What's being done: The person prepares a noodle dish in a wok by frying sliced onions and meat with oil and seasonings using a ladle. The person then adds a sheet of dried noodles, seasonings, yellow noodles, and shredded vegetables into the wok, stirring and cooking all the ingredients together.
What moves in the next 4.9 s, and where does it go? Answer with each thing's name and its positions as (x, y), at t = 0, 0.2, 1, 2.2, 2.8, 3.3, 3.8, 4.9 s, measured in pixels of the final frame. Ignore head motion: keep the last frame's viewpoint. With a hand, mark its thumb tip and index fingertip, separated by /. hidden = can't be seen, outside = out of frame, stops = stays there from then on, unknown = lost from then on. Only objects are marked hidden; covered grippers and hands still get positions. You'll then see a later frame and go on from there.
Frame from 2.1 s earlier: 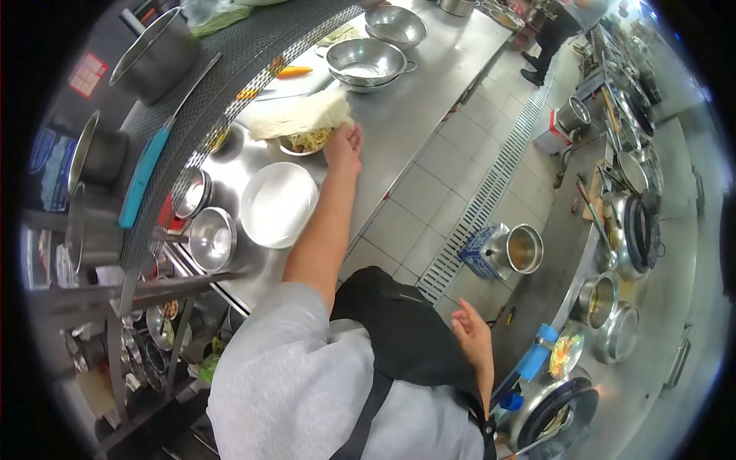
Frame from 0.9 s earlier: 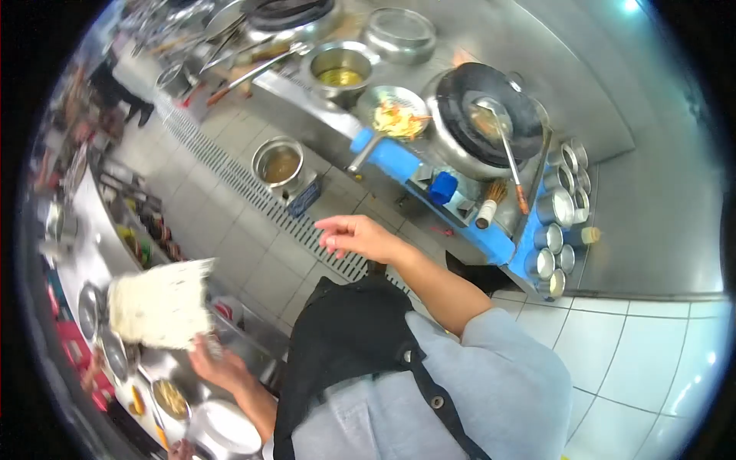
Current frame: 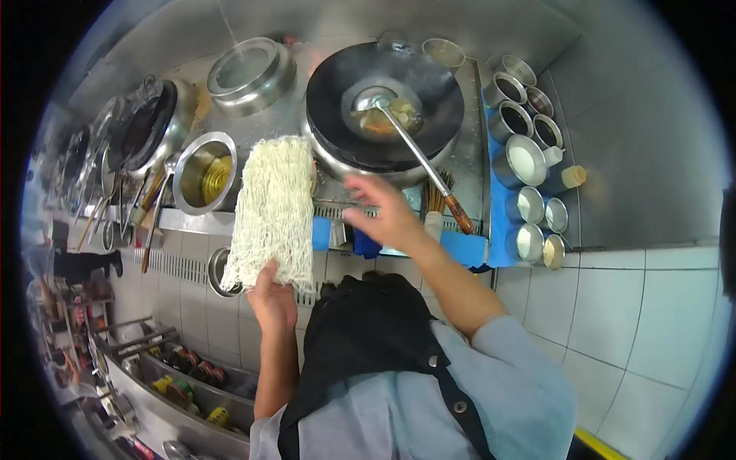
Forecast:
sheet of dried noodles: (274, 213) (256, 223) (332, 89) (359, 102) (359, 101) (369, 105) (375, 115) (375, 115)
long steel ladle with wooden grip: (412, 149) (404, 139) (433, 145) (414, 143) (409, 139) (416, 162) (538, 168) (539, 161)
left hand: (270, 265)/(260, 244) (246, 273)/(237, 252) (307, 97)/(296, 92) (328, 92)/(318, 87) (358, 117)/(357, 114) (364, 118)/(363, 112) (405, 270)/(405, 262) (335, 292)/(331, 292)
right hand: (346, 215)/(346, 179) (430, 200)/(439, 175) (447, 211)/(448, 189) (425, 208)/(428, 174) (415, 204)/(420, 172) (419, 231)/(433, 204) (528, 208)/(534, 192) (531, 195)/(530, 188)

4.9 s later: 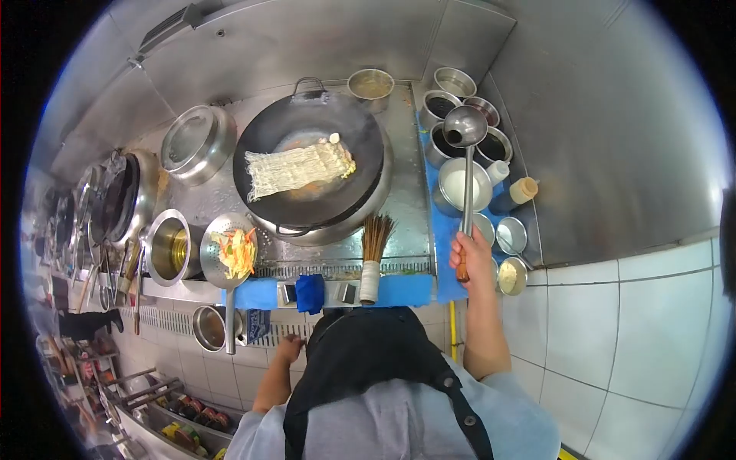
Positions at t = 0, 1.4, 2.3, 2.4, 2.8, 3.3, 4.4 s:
long steel ladle with wooden grip: (468, 187) (451, 144) (437, 150) (405, 157) (329, 178) (488, 175) (484, 183)
left hand: (299, 341)/(296, 341) (289, 357)/(289, 354) (298, 353)/(295, 354) (298, 350)/(295, 351) (294, 360)/(292, 359) (292, 355)/(292, 354) (292, 352)/(292, 352)
right hand: (457, 232)/(457, 223) (434, 181)/(439, 165) (437, 194)/(432, 178) (411, 203)/(407, 181) (353, 225)/(352, 198) (464, 211)/(471, 194) (462, 206)/(466, 198)

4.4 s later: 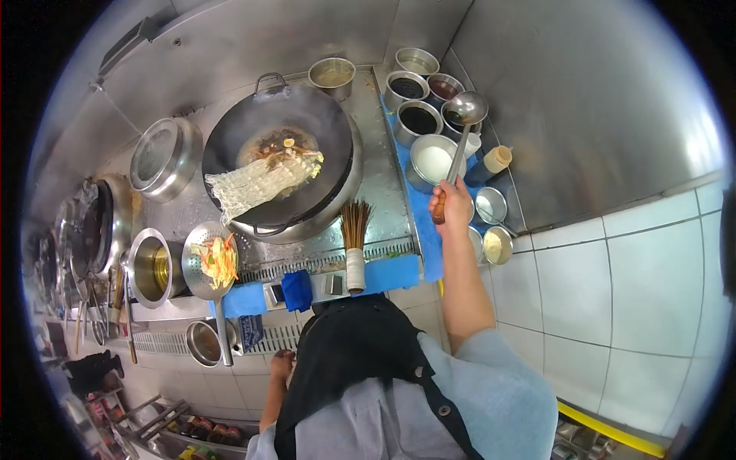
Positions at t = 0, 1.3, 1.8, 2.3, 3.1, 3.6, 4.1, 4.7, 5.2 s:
long steel ladle with wooden grip: (458, 155) (309, 196) (347, 204) (342, 170) (304, 209) (291, 218) (298, 193) (308, 200) (308, 200)
dark sauce squeeze bottle with yellow cap: (490, 164) (490, 164) (498, 159) (500, 114) (220, 181) (194, 186) (243, 157) (501, 160) (492, 165)
left hand: (289, 353)/(288, 353) (307, 277)/(301, 267) (501, 169)/(491, 136) (509, 127)/(492, 93) (205, 198)/(205, 181) (185, 199)/(178, 189) (256, 156)/(249, 142) (509, 173)/(501, 149) (345, 175)/(336, 166)
right hand: (438, 181)/(441, 172) (352, 250)/(342, 221) (383, 246)/(380, 236) (382, 225)/(373, 213) (341, 282)/(333, 248) (312, 286)/(308, 255) (334, 244)/(326, 216) (467, 300)/(470, 285) (420, 258)/(413, 234)

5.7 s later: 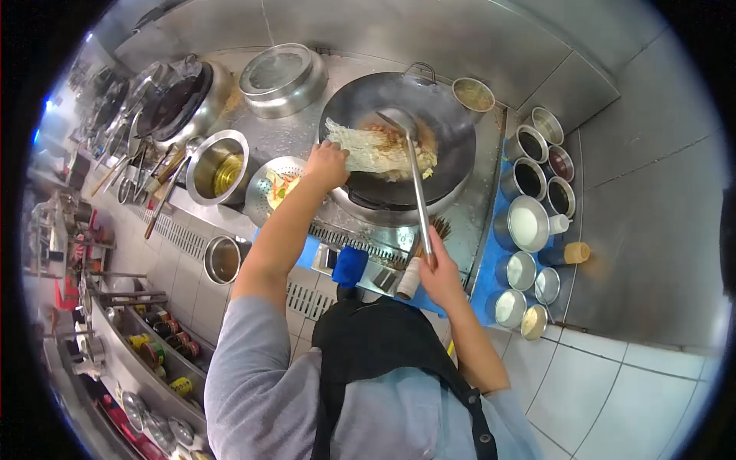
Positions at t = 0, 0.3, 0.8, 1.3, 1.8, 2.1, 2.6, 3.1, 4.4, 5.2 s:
sheet of dried noodles: (370, 149) (383, 145) (386, 145) (388, 149) (380, 148) stops
long steel ladle with wooden grip: (416, 184) (415, 182) (397, 180) (418, 179) (402, 191) (441, 195) (424, 191) (421, 190) (427, 182) (409, 180)
left hand: (344, 173)/(342, 154) (357, 159)/(355, 156) (364, 162)/(360, 160) (359, 164)/(356, 163) (359, 169)/(357, 167) (338, 252)/(335, 251) (373, 295)/(367, 295) (368, 271)/(363, 271) (361, 267)/(362, 263) (365, 269)/(365, 263)
right hand: (420, 263)/(428, 229) (413, 254)/(424, 225) (394, 254)/(407, 224) (402, 248)/(422, 224) (408, 268)/(418, 239) (430, 263)/(443, 236) (431, 255)/(439, 227) (434, 259)/(441, 232) (436, 250)/(446, 222) (422, 256)/(430, 226)

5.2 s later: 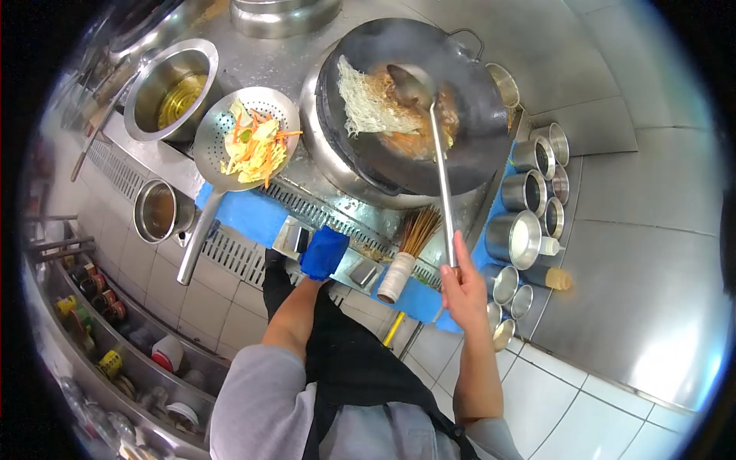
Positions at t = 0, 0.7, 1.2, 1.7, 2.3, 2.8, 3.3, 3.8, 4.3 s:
sheet of dried noodles: (375, 106) (376, 108) (377, 109) (381, 112) (382, 110) (389, 111) (392, 105) (405, 103) (405, 103)
long steel ladle with wooden grip: (442, 169) (484, 174) (430, 174) (460, 177) (465, 182) (447, 203) (455, 195) (449, 185) (481, 193)
left hand: (336, 253)/(336, 244) (362, 148)/(363, 126) (371, 131)/(373, 126) (380, 133)/(377, 131) (387, 135)/(383, 132) (387, 139)/(383, 136) (388, 138)/(385, 135) (322, 201)/(327, 177) (288, 260)/(294, 248)
right hand: (440, 270)/(455, 235) (452, 247)/(474, 222) (400, 273)/(424, 240) (428, 243)/(449, 219) (418, 261)/(445, 236) (409, 298)/(437, 263) (434, 287)/(458, 252) (429, 295)/(449, 255) (437, 265)/(463, 239)

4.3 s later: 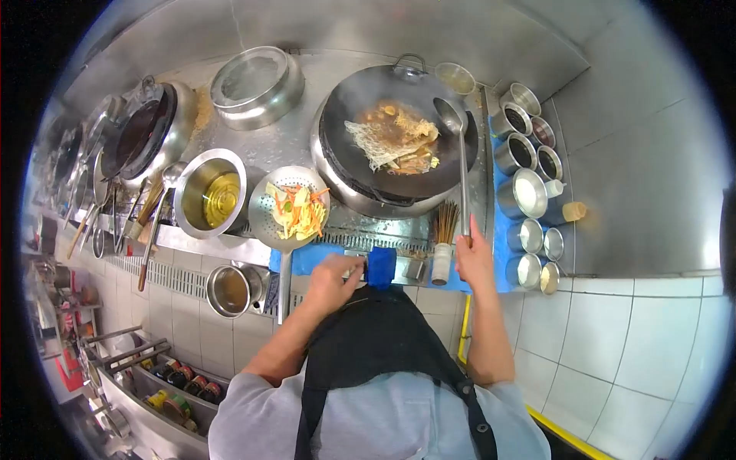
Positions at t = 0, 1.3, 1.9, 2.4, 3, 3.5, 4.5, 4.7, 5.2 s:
long steel ladle with wooden grip: (463, 176) (414, 187) (424, 190) (427, 201) (533, 328) (528, 370) (545, 361) (545, 361) (550, 352)
small metal seasoning spoon: hidden hidden hidden hidden (575, 280) (569, 275) (556, 284) (552, 285) (571, 282)
left hand: (357, 270)/(358, 262) (379, 171)/(376, 164) (346, 273)/(347, 259) (361, 286)/(363, 278) (506, 305)/(513, 295) (557, 270)/(559, 269) (546, 269)/(543, 272) (541, 265)/(540, 269) (558, 261)/(555, 262)
right hand: (456, 237)/(467, 213) (419, 259)/(430, 228) (429, 256)/(439, 225) (430, 263)/(440, 238) (501, 382)/(499, 385) (494, 409)/(492, 413) (516, 400)/(512, 399) (515, 401)/(511, 399) (526, 392)/(524, 383)

